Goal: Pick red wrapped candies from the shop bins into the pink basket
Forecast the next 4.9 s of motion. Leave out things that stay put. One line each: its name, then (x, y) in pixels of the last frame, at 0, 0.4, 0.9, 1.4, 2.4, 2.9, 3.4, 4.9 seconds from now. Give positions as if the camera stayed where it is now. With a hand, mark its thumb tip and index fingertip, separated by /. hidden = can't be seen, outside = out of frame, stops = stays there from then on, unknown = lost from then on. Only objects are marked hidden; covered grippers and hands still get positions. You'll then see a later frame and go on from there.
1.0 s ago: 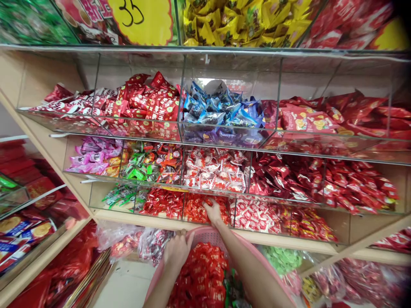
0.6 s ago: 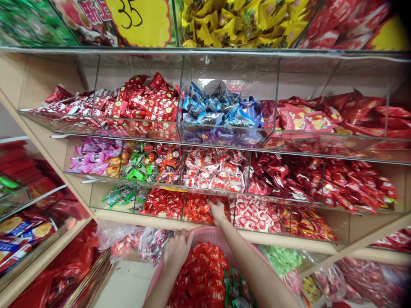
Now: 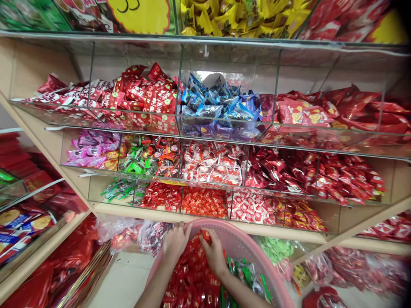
handful of red wrapped candies: (206, 237) (206, 243) (203, 246) hidden hidden hidden hidden hidden
right hand: (202, 237)/(200, 230) (204, 243)/(201, 235) (198, 243)/(198, 248) (199, 237)/(197, 239) (207, 258)/(216, 272) (210, 232)/(209, 239) (198, 212)/(208, 196) unknown

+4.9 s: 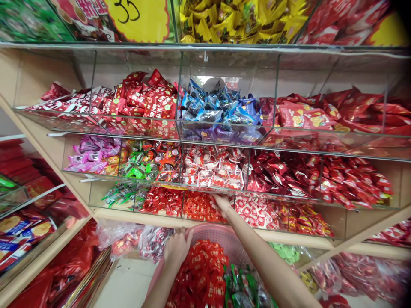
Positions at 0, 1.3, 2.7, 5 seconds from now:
pink plastic basket: (220, 274) (220, 288) stops

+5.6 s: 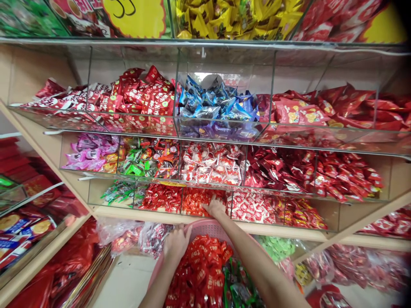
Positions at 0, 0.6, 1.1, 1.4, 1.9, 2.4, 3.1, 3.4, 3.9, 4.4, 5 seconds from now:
pink plastic basket: (217, 272) (217, 273) (217, 273) (217, 273) (217, 276) (219, 279) stops
handful of red wrapped candies: (213, 201) (211, 202) (215, 199) (214, 199) (214, 208) (225, 238) (231, 242) hidden hidden hidden hidden
right hand: (202, 204)/(213, 195) (204, 206)/(209, 200) (211, 198)/(212, 195) (216, 192)/(216, 192) (209, 200)/(211, 199) (221, 243)/(223, 241) (225, 233)/(225, 239) (223, 261)/(220, 257) (224, 239)/(224, 240) (221, 239)/(224, 238) (212, 233)/(217, 236)

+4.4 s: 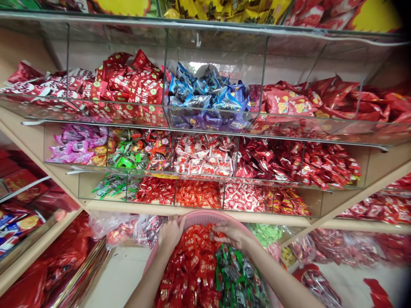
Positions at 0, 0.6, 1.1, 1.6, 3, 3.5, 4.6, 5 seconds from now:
handful of red wrapped candies: hidden hidden hidden hidden (206, 195) (205, 197) (203, 190) (201, 203)
right hand: (213, 227)/(216, 227) (204, 223)/(210, 225) (213, 222)/(217, 228) (205, 246)/(208, 244) (197, 197)/(209, 191) (196, 199)/(206, 194) (199, 189)/(200, 187) (198, 194)/(200, 199)

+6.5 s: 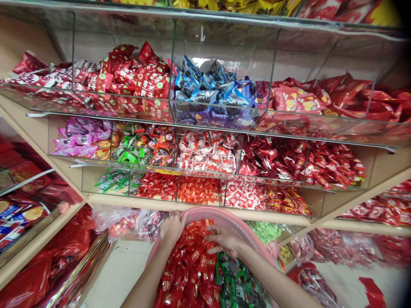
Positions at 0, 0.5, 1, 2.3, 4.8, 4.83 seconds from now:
right hand: (206, 238)/(206, 231) (196, 236)/(204, 229) (201, 228)/(209, 227) (207, 230)/(212, 231) (200, 201)/(203, 199) (201, 201)/(203, 199)

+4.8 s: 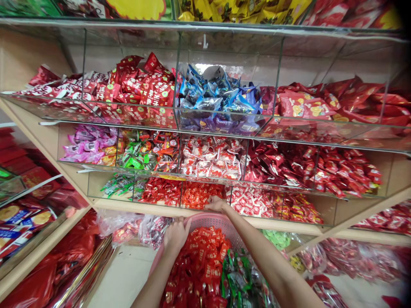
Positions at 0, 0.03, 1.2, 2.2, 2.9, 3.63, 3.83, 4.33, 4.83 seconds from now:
handful of red wrapped candies: (211, 200) (211, 200) (210, 203) (220, 232) (216, 236) hidden hidden hidden hidden
right hand: (205, 207)/(208, 205) (205, 207)/(208, 205) (208, 197)/(209, 198) (214, 235)/(216, 235) (209, 238)/(209, 240) (216, 229)/(219, 233) (221, 240)/(220, 239) (222, 251)/(221, 243) (220, 227)/(218, 228)

